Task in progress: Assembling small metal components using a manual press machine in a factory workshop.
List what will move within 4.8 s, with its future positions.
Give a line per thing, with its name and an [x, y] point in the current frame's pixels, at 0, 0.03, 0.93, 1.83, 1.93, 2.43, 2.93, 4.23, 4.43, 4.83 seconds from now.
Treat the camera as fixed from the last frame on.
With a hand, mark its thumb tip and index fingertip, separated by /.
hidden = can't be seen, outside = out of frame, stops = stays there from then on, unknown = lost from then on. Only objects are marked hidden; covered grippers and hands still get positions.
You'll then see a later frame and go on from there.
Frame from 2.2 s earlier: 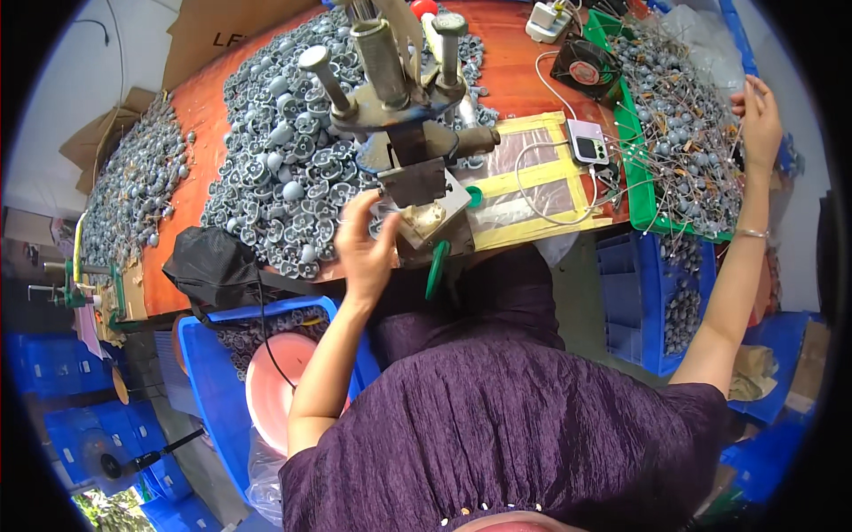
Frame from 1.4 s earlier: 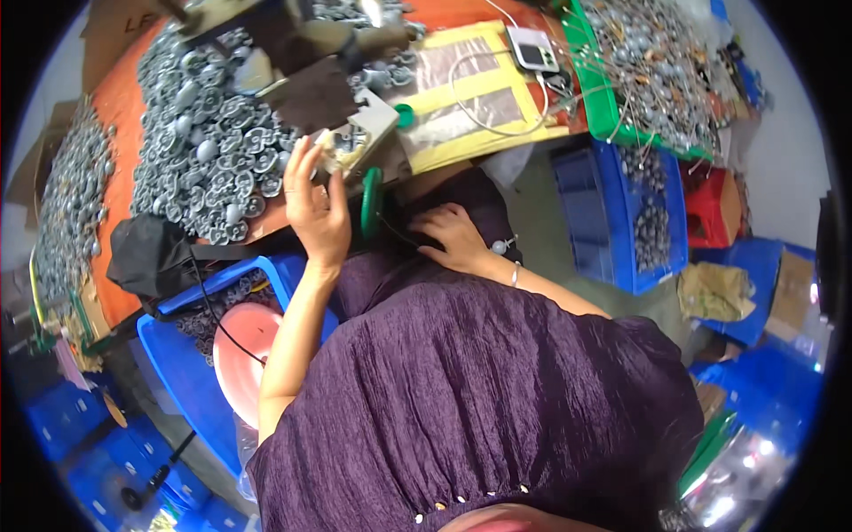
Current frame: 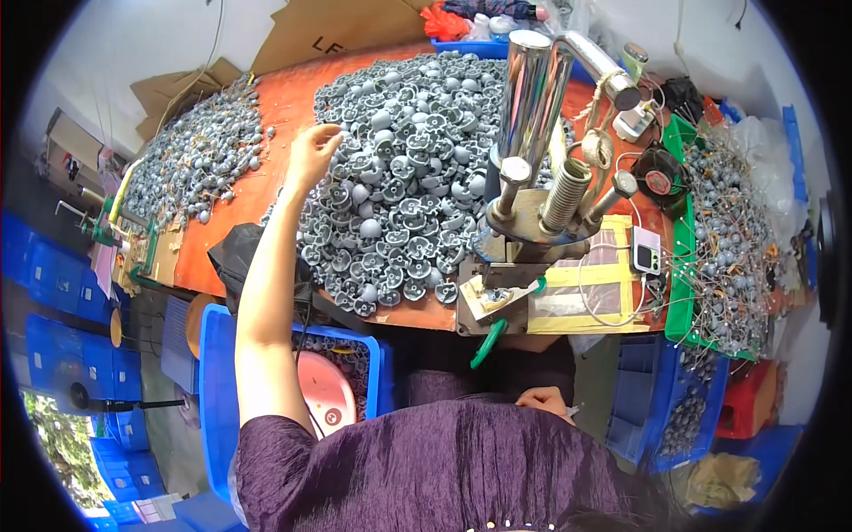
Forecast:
thin cord with gray ball: [574, 410] [573, 406] [565, 352] [550, 356] [546, 360] [495, 356] [477, 346] [472, 329] [477, 327] [487, 294]
gray plastic half shell: hidden hidden hidden [376, 130] [385, 134] [443, 298] [454, 321] [487, 326] [490, 320] [488, 292]
left hand: [345, 141]/[345, 132] [340, 137]/[340, 129] [356, 145]/[357, 141] [384, 134]/[375, 131] [392, 140]/[380, 132] [429, 307]/[432, 291] [438, 318]/[443, 309] [456, 326]/[443, 295] [487, 334]/[483, 315] [481, 301]/[479, 285]
right hand: [526, 399]/[523, 406] [526, 400]/[523, 407] [572, 368]/[564, 385] [564, 375]/[564, 384] [562, 376]/[559, 380] [519, 370]/[523, 375] [493, 359]/[506, 370] [504, 317]/[505, 315] [494, 313]/[496, 310] [494, 306]/[503, 309]

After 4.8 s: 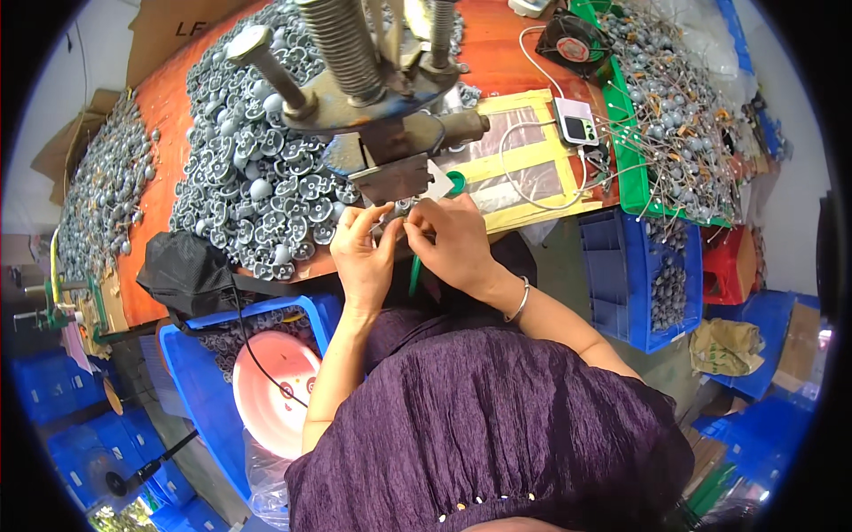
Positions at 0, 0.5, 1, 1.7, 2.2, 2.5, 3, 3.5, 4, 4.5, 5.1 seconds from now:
press lever with red knob: hidden [403, 38] [409, 126] [422, 36] stops
thin cord with gray ball: [402, 213] [394, 197] [367, 215] hidden hidden hidden hidden hidden hidden hidden hidden
gray plastic half shell: [402, 210] [397, 193] hidden hidden hidden hidden hidden hidden hidden hidden hidden
tangled bunch of cords with gray balls: hidden hidden hidden [664, 104] [662, 85] [709, 93] [672, 77] [685, 83] [684, 83] hidden hidden
thin cord with gray ball: hidden hidden hidden hidden hidden hidden hidden hidden [726, 54] [708, 105] [598, 267]
gray plastic half shell: hidden hidden hidden hidden [273, 270] [278, 263] [269, 276] [248, 275] [231, 262] [375, 224] [411, 204]
left hand: [399, 222]/[391, 205] [391, 216]/[387, 203] [362, 230]/[357, 231] [182, 245]/[174, 232] [281, 270]/[260, 260] [285, 265]/[261, 252] [276, 274]/[257, 267] [251, 278]/[237, 272] [230, 272]/[215, 254] [381, 233]/[366, 206] [418, 214]/[414, 200]
right hand: [414, 223]/[424, 224] [414, 21]/[402, 22] [467, 171]/[480, 139] [674, 87]/[675, 92] [676, 67]/[674, 76] [751, 62]/[745, 62] [713, 40]/[704, 41] [710, 45]/[703, 53] unknown

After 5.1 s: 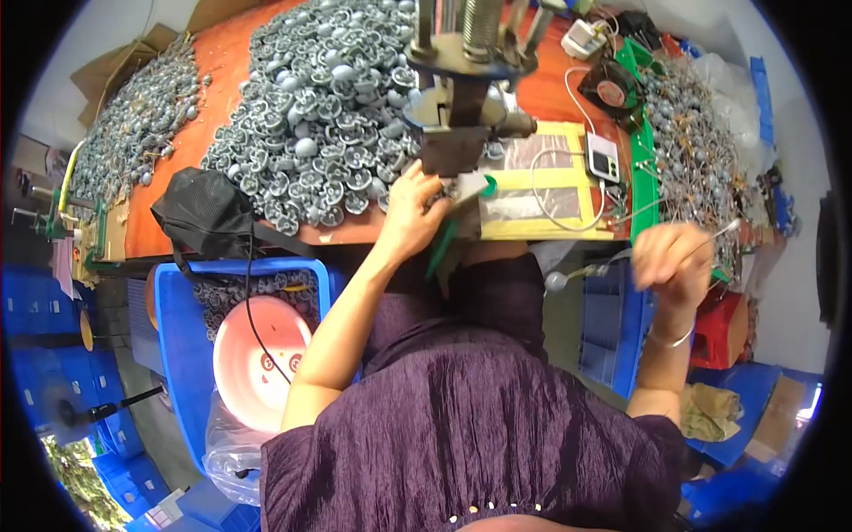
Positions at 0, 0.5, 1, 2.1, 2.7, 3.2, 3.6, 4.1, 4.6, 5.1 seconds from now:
press lever with red knob: [507, 96] [507, 96] [507, 96] [507, 96] [507, 96] [507, 96] [507, 96] [507, 96] [503, 44] [519, 15]
thin cord with gray ball: [615, 261] [506, 278] [506, 261] [423, 233] [428, 233] [460, 259] [430, 226] [439, 196] [431, 189] [434, 215]
gray plastic half shell: hidden hidden [370, 63] [395, 211] [413, 209] [433, 219] [447, 226] [443, 193] [437, 186] hidden
left hand: [448, 203]/[448, 190] [381, 127]/[381, 108] [361, 72]/[369, 65] [396, 207]/[392, 184] [405, 204]/[416, 180] [446, 246]/[462, 231] [413, 224]/[399, 195] [432, 200]/[430, 185] [430, 198]/[428, 187] [430, 226]/[427, 232]
right hand: [692, 269]/[666, 277] [540, 260]/[535, 279] [531, 245]/[527, 267] [444, 243]/[444, 265] [441, 237]/[442, 261] [456, 230]/[444, 240] [458, 218]/[460, 213] [449, 211]/[458, 211] [522, 25]/[509, 13] [622, 117]/[624, 109]

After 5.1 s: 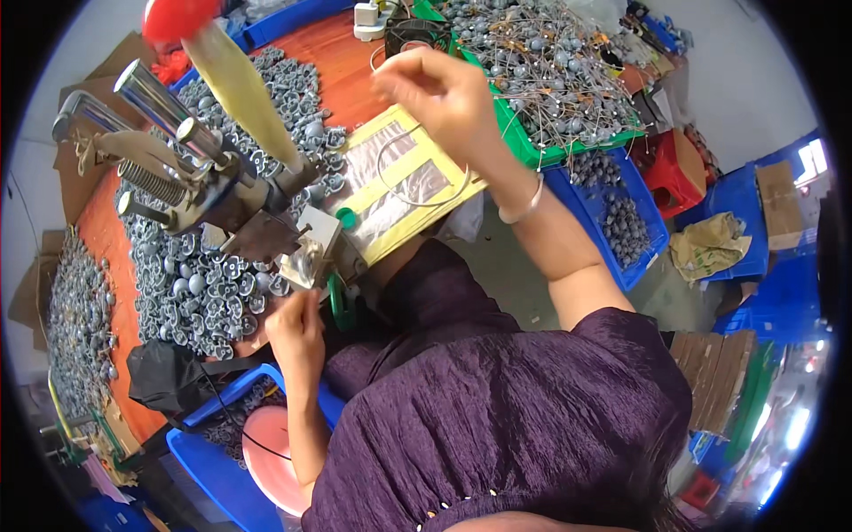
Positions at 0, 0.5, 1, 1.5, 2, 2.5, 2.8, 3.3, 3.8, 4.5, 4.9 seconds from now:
thin cord with gray ball: hidden hidden outside [508, 94] [462, 206] [430, 287] [378, 288] [344, 252] [334, 245] [337, 296] [337, 302]
gray plastic half shell: hidden hidden [226, 358] [253, 294] [306, 259] stops
gray plastic half shell: hidden hidden hidden hidden hidden hidden hidden [293, 260] [277, 271] [303, 298] [312, 295]
left hand: [315, 296]/[320, 299] [95, 374]/[91, 358] [238, 354]/[216, 353] [268, 298]/[247, 285] [276, 258]/[264, 244] [230, 189]/[231, 184] [230, 177]/[224, 177] [297, 267]/[289, 257] [290, 281]/[280, 269] [310, 307]/[301, 285] [318, 305]/[301, 287]
right hand: [389, 92]/[390, 80] [533, 31]/[532, 36] outside [570, 57]/[539, 54] [512, 163]/[478, 164] [452, 275]/[441, 279] [408, 290]/[412, 299] [361, 252]/[366, 259] [352, 254]/[369, 258] [354, 302]/[365, 303] [352, 308]/[364, 308]

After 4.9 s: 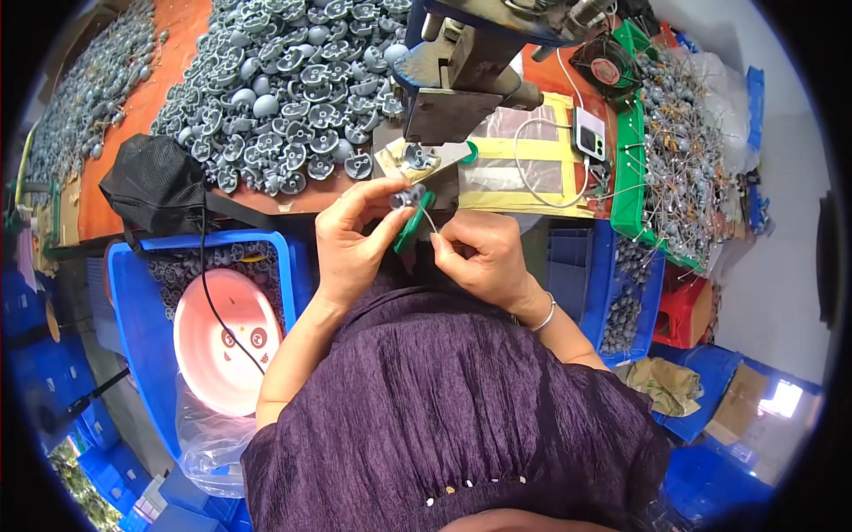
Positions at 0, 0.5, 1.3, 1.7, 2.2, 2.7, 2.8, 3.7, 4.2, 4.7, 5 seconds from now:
press lever with red knob: [509, 64] [509, 64] [509, 64] [509, 64] [509, 64] [510, 56] [507, 52] outside stops
thin cord with gray ball: [430, 222] [438, 231] [365, 183] [401, 215] [416, 167] [437, 183] [434, 182] [258, 120] hidden hidden hidden
gray plastic half shell: [419, 157] [419, 157] [419, 157] [419, 157] [419, 157] [419, 157] [419, 157] [270, 122] hidden hidden hidden
gray plastic half shell: [409, 197] [442, 208] [418, 199] [410, 208] [415, 161] [422, 158] [419, 157] [268, 123] hidden hidden hidden
thin cord with gray ball: hidden hidden hidden hidden hidden hidden hidden hidden hidden [765, 157] [709, 177]
gray plastic half shell: hidden hidden hidden hidden hidden hidden hidden hidden hidden [278, 51] [342, 114]
left hand: [408, 210]/[403, 181] [403, 210]/[412, 192] [283, 154]/[253, 126] [409, 221]/[402, 200] [403, 169]/[398, 154] [400, 168]/[411, 156] [396, 169]/[408, 156] [189, 121]/[209, 112] [155, 119]/[157, 107] [276, 55]/[277, 41] [338, 131]/[351, 110]
right hand: [441, 238]/[453, 245] [459, 191]/[452, 195] [417, 222]/[412, 205] [426, 208]/[414, 178] [425, 184]/[433, 180] [526, 14]/[505, 14] outside [633, 121]/[628, 118] [704, 142]/[707, 152] [785, 130]/[785, 130] [748, 162]/[740, 147]

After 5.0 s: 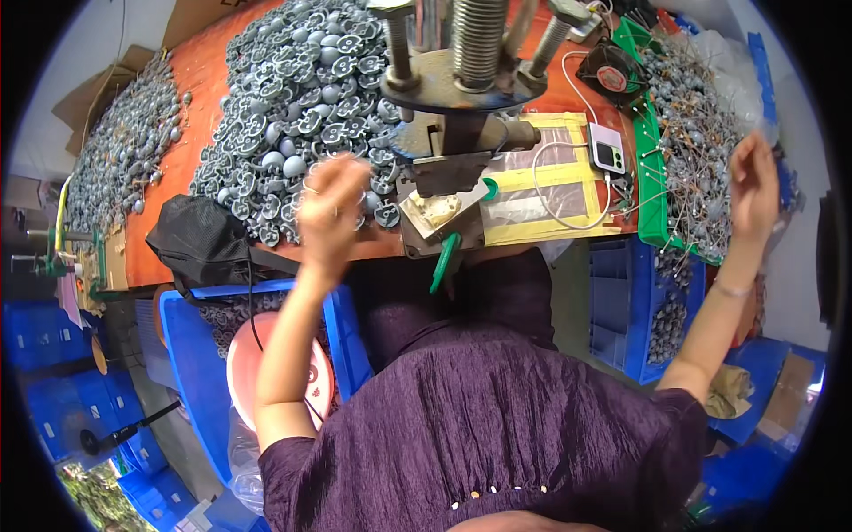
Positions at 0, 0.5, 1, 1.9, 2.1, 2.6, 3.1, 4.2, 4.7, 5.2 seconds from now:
press lever with red knob: [489, 32] [489, 32] [489, 32] [489, 32] [489, 32] [489, 32] hidden outside [512, 36] [512, 36]
thin cord with gray ball: [729, 173] [579, 243] [529, 291] [412, 241] [404, 246] [470, 267] [391, 270] [433, 209] [427, 221] hidden
gray plastic half shell: [362, 170] [445, 205] [436, 205] [436, 205] [436, 205] [436, 205] [436, 205] [436, 205] [438, 208] hidden
gray plastic half shell: hidden hidden hidden [381, 220] [381, 231] [451, 262] [444, 245] [427, 203] [429, 205] hidden
left hand: [363, 185]/[370, 166] [435, 215]/[439, 194] [404, 86]/[399, 86] [361, 239]/[358, 219] [376, 245]/[369, 225] [437, 265]/[440, 242] [439, 257]/[430, 239] [419, 215]/[422, 204] [417, 238]/[415, 240] [88, 189]/[98, 179]
right hand: [765, 148]/[755, 133] [607, 250]/[607, 259] [562, 257]/[563, 269] [433, 250]/[449, 259] [424, 255]/[439, 261] [487, 226]/[480, 225] [453, 242]/[451, 225] [501, 41]/[496, 18] [594, 119]/[604, 99] [722, 123]/[722, 124]

